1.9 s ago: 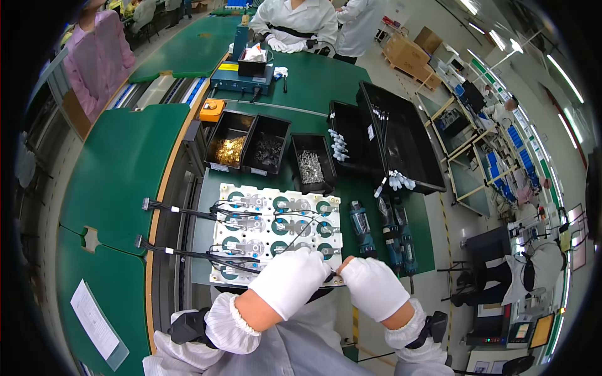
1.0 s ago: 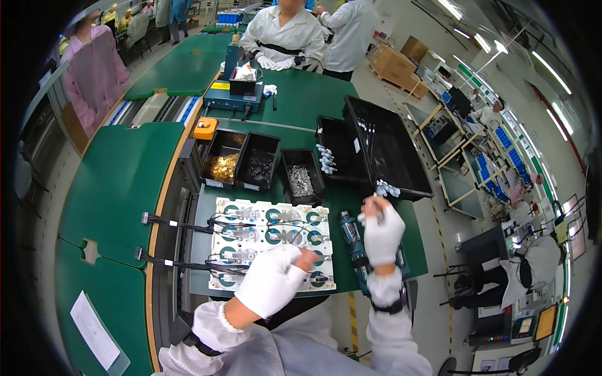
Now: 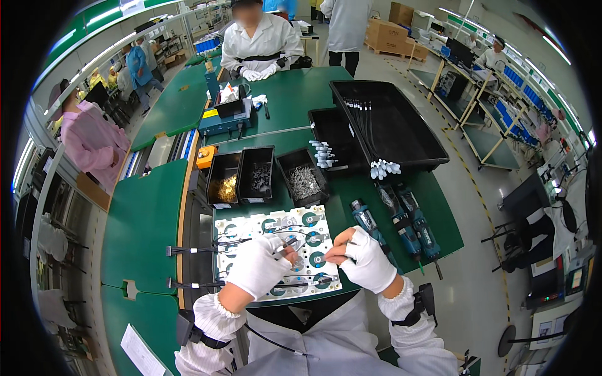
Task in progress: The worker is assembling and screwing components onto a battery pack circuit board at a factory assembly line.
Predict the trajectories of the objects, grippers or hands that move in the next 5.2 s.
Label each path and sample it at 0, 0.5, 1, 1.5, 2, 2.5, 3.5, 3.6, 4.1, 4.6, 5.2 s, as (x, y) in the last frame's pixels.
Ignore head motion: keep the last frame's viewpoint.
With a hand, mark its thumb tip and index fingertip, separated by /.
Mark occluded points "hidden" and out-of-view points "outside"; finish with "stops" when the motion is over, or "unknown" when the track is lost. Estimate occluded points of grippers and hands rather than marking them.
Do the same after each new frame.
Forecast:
teal and black electric screwdriver: (370, 231) (370, 231) (370, 231) (370, 231) (370, 231) (370, 231) (370, 231) (370, 231) (370, 231) (379, 232) (447, 262)
black cable with metal terminal: (252, 330) (253, 330) (254, 328) (258, 330) (265, 332) (323, 253) (250, 266) (222, 270) (245, 267) (239, 268) (234, 270)
left hand: (293, 257)/(287, 254) (305, 246)/(299, 244) (312, 252)/(302, 253) (294, 257)/(299, 253) (299, 259)/(310, 253) (313, 262)/(314, 259) (212, 258)/(213, 247) (297, 268)/(300, 259) (318, 265)/(318, 260) stops
right hand: (329, 262)/(332, 258) (330, 257)/(327, 254) (330, 248)/(327, 242) (328, 259)/(326, 247) (327, 258)/(325, 249) (341, 257)/(334, 256) (335, 260)/(329, 255) (337, 261)/(335, 254) (336, 260)/(337, 252) (382, 262)/(397, 249) (412, 291)/(390, 258)

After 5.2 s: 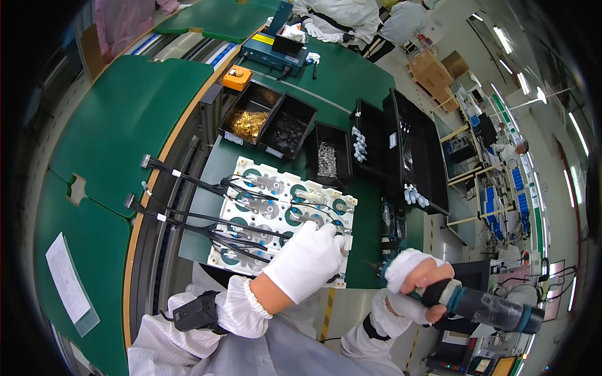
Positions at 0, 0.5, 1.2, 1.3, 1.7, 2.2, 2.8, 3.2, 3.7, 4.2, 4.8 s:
teal and black electric screwdriver: (463, 301) (451, 261) (461, 273) (460, 288) (453, 290) (452, 266) (448, 289) (456, 297) stops
black cable with metal terminal: hidden hidden hidden hidden hidden hidden hidden hidden hidden (244, 242) (202, 313)
left hand: (331, 257)/(332, 249) (328, 260)/(333, 250) (330, 274)/(326, 272) (332, 275)/(328, 274) (332, 276)/(330, 273) (152, 247)/(155, 216) unknown
right hand: (440, 315)/(424, 282) (403, 275)/(388, 249) (437, 299)/(407, 264) (430, 317)/(405, 279) (411, 310)/(385, 280) (391, 290)/(375, 262) (386, 312)/(372, 273) (376, 259)/(390, 229) (345, 229)/(348, 217) (317, 327)/(310, 308) (251, 366)/(247, 359)

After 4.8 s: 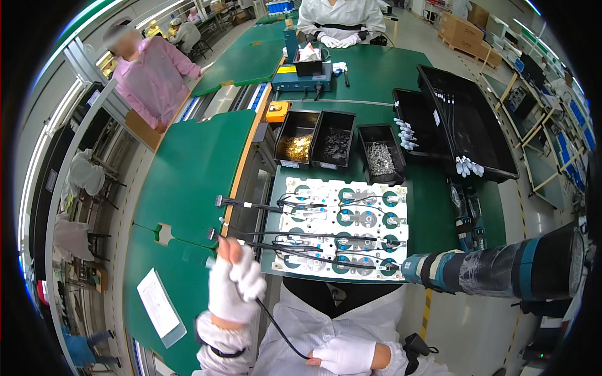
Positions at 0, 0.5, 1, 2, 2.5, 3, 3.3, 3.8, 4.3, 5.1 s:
black cable with metal terminal: (266, 313) (384, 214) (382, 205) (387, 210) (382, 205) (386, 205) (375, 193) (331, 164) (389, 213) (394, 219)
left hand: (222, 244)/(237, 260) (371, 220)/(369, 205) (383, 211)/(380, 200) (376, 216)/(381, 210) (383, 209)/(383, 203) (378, 209)/(382, 205) (373, 199)/(365, 194) (328, 177)/(321, 176) (368, 222)/(375, 216) (383, 220)/(381, 217)
right hand: (318, 365)/(316, 359) (400, 229)/(407, 220) (396, 223)/(403, 217) (405, 211)/(403, 205) (397, 214)/(397, 207) (398, 214)/(399, 206) (400, 211)/(399, 205) (398, 224)/(394, 217) (401, 208)/(400, 207) (409, 221)/(402, 215)

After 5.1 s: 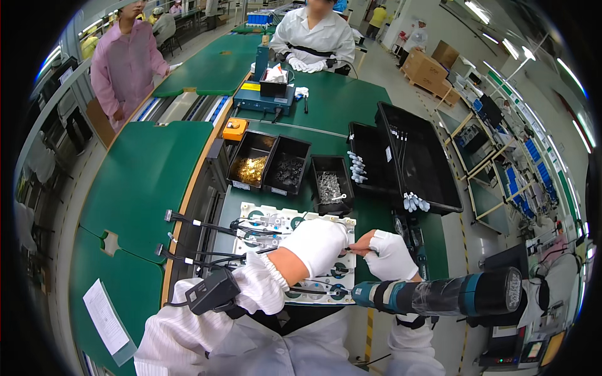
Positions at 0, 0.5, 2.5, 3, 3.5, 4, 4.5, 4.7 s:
black cable with metal terminal: (346, 248) (343, 247) (264, 243) (270, 245) (224, 239) stops
black cable with metal terminal: hidden hidden hidden hidden hidden (315, 231) (255, 211) (247, 213)
right hand: (360, 251)/(354, 246) (361, 251)/(359, 249) (343, 243)/(351, 248) (363, 248)/(362, 254) (368, 214)/(332, 224) (388, 196)/(358, 205) (349, 232)/(356, 227) (348, 232)/(356, 230)

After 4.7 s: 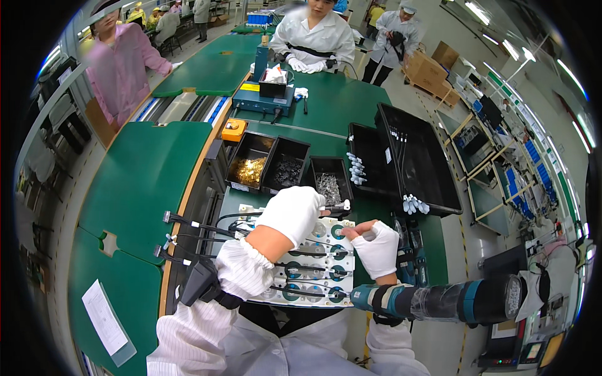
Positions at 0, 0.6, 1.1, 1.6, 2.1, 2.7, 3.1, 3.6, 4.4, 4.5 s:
black cable with metal terminal: (246, 214) (248, 218) (254, 218) (252, 218) (255, 214) (261, 216) (257, 216) (261, 216) stops
left hand: (323, 211)/(313, 207) (337, 229)/(335, 226) (334, 230)/(333, 228) (332, 229)/(333, 225) (326, 230)/(330, 222) (332, 232)/(333, 226) (337, 231)/(338, 227) (338, 236)/(339, 233) (344, 231)/(342, 229) (344, 232)/(343, 230)
right hand: (347, 233)/(355, 231) (346, 235)/(354, 232) (359, 229)/(360, 225) (351, 230)/(352, 222) (353, 233)/(357, 225) (355, 237)/(351, 229) (359, 238)/(351, 229) (358, 235)/(354, 229) (405, 342)/(438, 244) (401, 344)/(431, 249)

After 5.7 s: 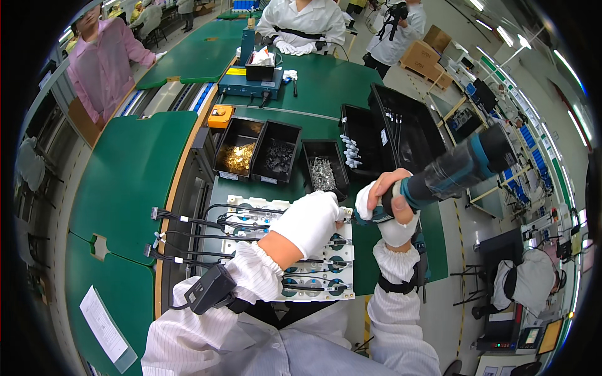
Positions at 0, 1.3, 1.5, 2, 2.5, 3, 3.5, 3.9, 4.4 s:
battery pack with white frame and blue cells: (288, 249) (288, 249) (288, 249) (288, 249) (275, 244) (287, 266) (298, 247) (295, 237) (294, 234)
teal and black electric screwdriver: (433, 182) (443, 200) (434, 191) (451, 219) (416, 249) stops
black cable with metal terminal: (259, 210) (267, 210) (267, 210) (322, 231) (322, 231) (322, 231) hidden hidden hidden
left hand: (335, 223)/(338, 221) (338, 242)/(342, 237) (340, 241)/(340, 238) (267, 219)/(273, 201) (211, 197)/(232, 195) (218, 225)/(249, 224) (230, 193)/(254, 202) (245, 190)/(257, 196) (239, 238)/(244, 243)
right hand: (392, 198)/(380, 190) (387, 220)/(377, 216) (371, 213)/(369, 212) (407, 259)/(435, 230) (376, 259)/(384, 247) (337, 303)/(344, 282) (352, 228)/(362, 241) (335, 236)/(348, 249) (341, 277)/(342, 272)

